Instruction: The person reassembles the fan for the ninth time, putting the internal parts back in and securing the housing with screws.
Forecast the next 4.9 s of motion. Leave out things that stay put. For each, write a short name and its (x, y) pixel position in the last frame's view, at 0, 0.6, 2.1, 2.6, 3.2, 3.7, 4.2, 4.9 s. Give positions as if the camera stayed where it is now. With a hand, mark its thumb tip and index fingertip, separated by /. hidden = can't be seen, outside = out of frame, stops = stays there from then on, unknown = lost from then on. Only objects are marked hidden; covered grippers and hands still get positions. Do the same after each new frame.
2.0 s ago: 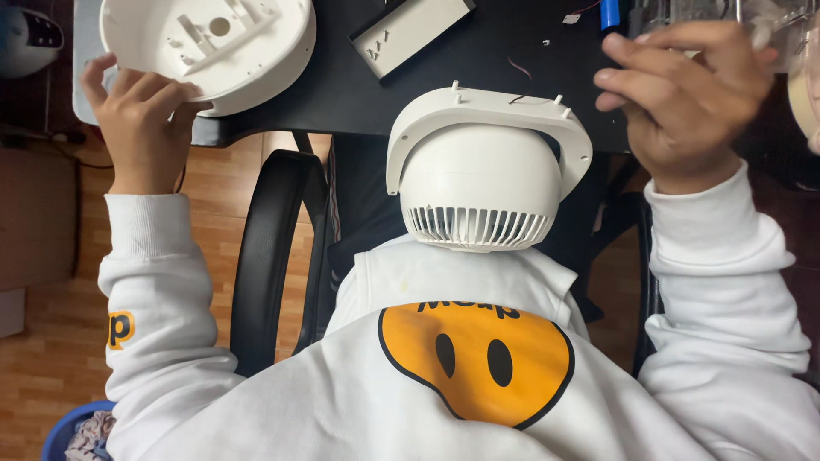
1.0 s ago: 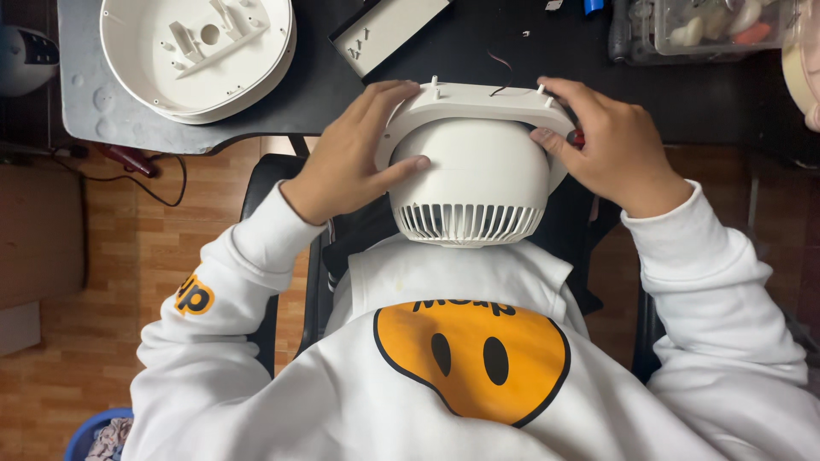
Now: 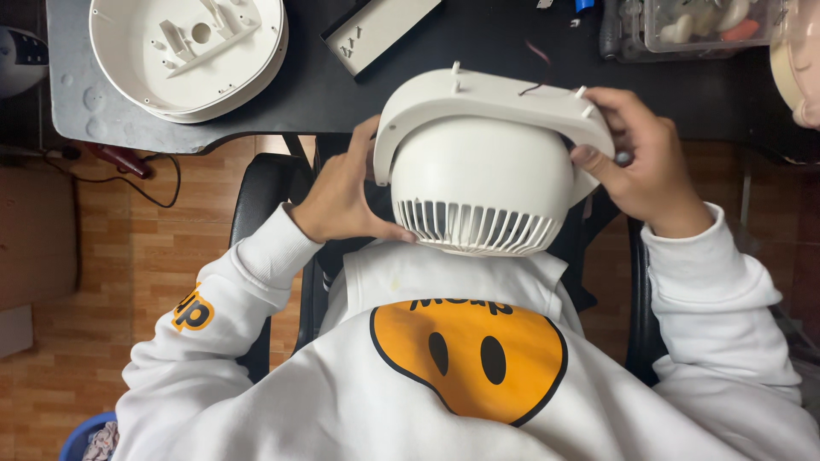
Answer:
white fan head with bracket: (484, 166) (434, 163) (489, 182) (476, 186) (487, 179) (487, 205) (483, 211) (380, 189)
red-handled screwdriver: (620, 156) (580, 185) (625, 152) (610, 160) (646, 162) (632, 165) (620, 168) hidden
left hand: (413, 239)/(387, 117) (393, 127)/(369, 71) (414, 90)/(438, 62) (416, 128)/(426, 70) (430, 138)/(413, 67) (420, 154)/(408, 96) (405, 253)/(406, 104) (435, 86)/(470, 84)
right hand: (571, 154)/(582, 99) (545, 171)/(542, 124) (586, 135)/(592, 112) (569, 147)/(576, 122) (601, 150)/(612, 115) (595, 154)/(599, 129) (584, 155)/(589, 142) (491, 260)/(509, 227)

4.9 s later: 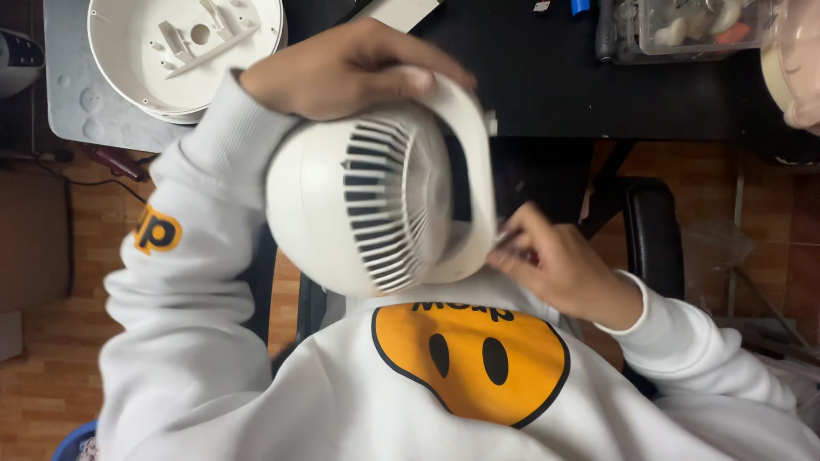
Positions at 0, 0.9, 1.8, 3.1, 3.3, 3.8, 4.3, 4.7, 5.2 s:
white fan head with bracket: (381, 190) (449, 188) (458, 180) (452, 168) (449, 169) (445, 181) (437, 187) stops
red-handled screwdriver: hidden (586, 196) hidden hidden (553, 235) (545, 232) (543, 229) (543, 234) (551, 231)
left hand: (438, 87)/(471, 85) (454, 7)/(493, 16) (398, 266)/(359, 128) (421, 257)/(413, 226) (423, 247)/(414, 252) (488, 176)/(473, 140) (496, 133)/(504, 109) (505, 193)/(500, 130) (490, 185)/(485, 125)
right hand: (491, 259)/(508, 227) (541, 193)/(556, 127) (534, 250)/(537, 188) (517, 254)/(522, 243) (515, 251)/(526, 239) (510, 249)/(519, 228) (509, 248)/(509, 213) (509, 256)/(509, 226) (511, 249)/(507, 220)

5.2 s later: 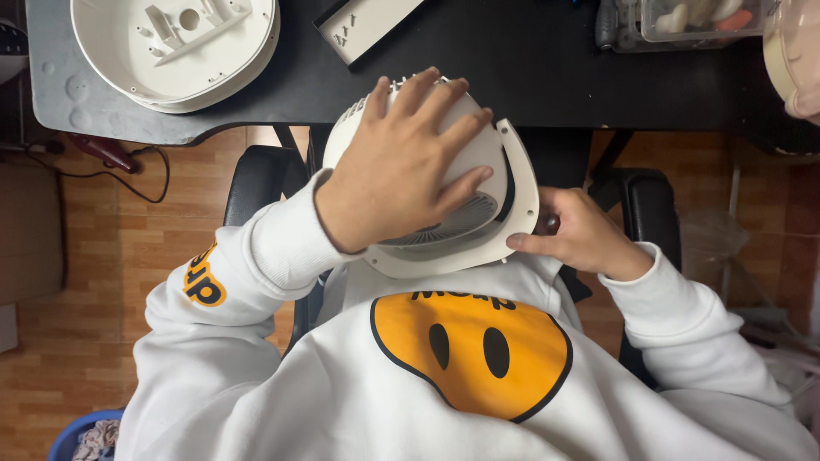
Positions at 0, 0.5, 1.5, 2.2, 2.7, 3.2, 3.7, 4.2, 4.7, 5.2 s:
white fan head with bracket: (433, 179) (522, 169) (469, 174) stops
red-handled screwdriver: (550, 223) (658, 140) (544, 70) (653, 115) (552, 99) (504, 108) (479, 110) (480, 119) (486, 119) (494, 115)
left hand: (489, 175)/(485, 113) (480, 206)/(466, 86) (439, 108)/(456, 65) (418, 102)/(451, 64) stops
right hand: (510, 241)/(505, 212) (598, 143)/(607, 140) (484, 103)/(486, 68) (694, 120)/(703, 94) (542, 100)/(583, 125) (496, 107)/(518, 121) (511, 120)/(502, 126) (494, 118)/(502, 125) (494, 122)/(504, 125) (506, 109)/(515, 119)

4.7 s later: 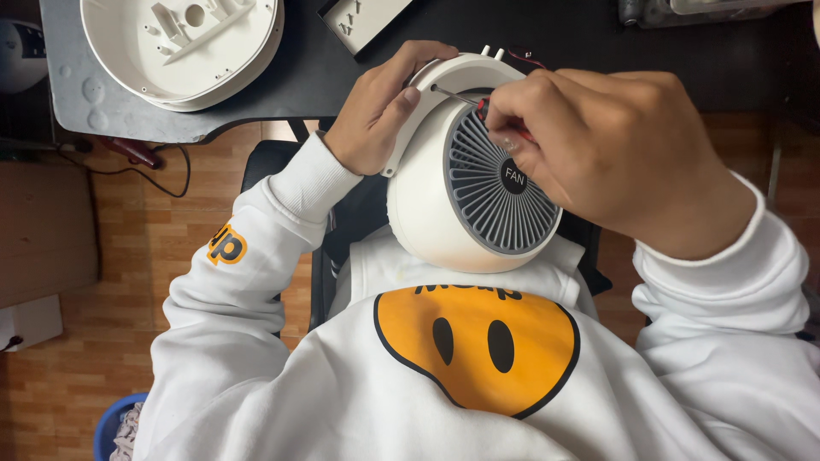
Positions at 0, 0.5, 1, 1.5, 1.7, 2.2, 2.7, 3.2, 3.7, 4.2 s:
right hand: (502, 111)/(512, 115) (515, 97)/(524, 108) (537, 99)/(531, 109) (523, 107)/(525, 120) (508, 112)/(524, 122) (486, 118)/(523, 113) (485, 122)/(518, 116) (495, 117)/(523, 126) (495, 112)/(514, 120) (523, 88)/(520, 118)

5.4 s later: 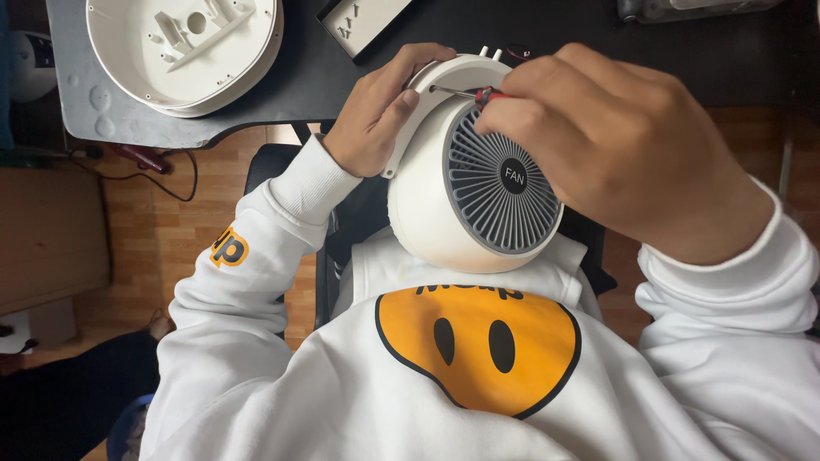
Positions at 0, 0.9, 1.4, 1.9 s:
red-handled screwdriver: (493, 97) (486, 98) (475, 89) (478, 85)
right hand: (521, 89)/(500, 116) (475, 118)/(479, 78) (506, 101)/(478, 97) (498, 90)/(476, 91)

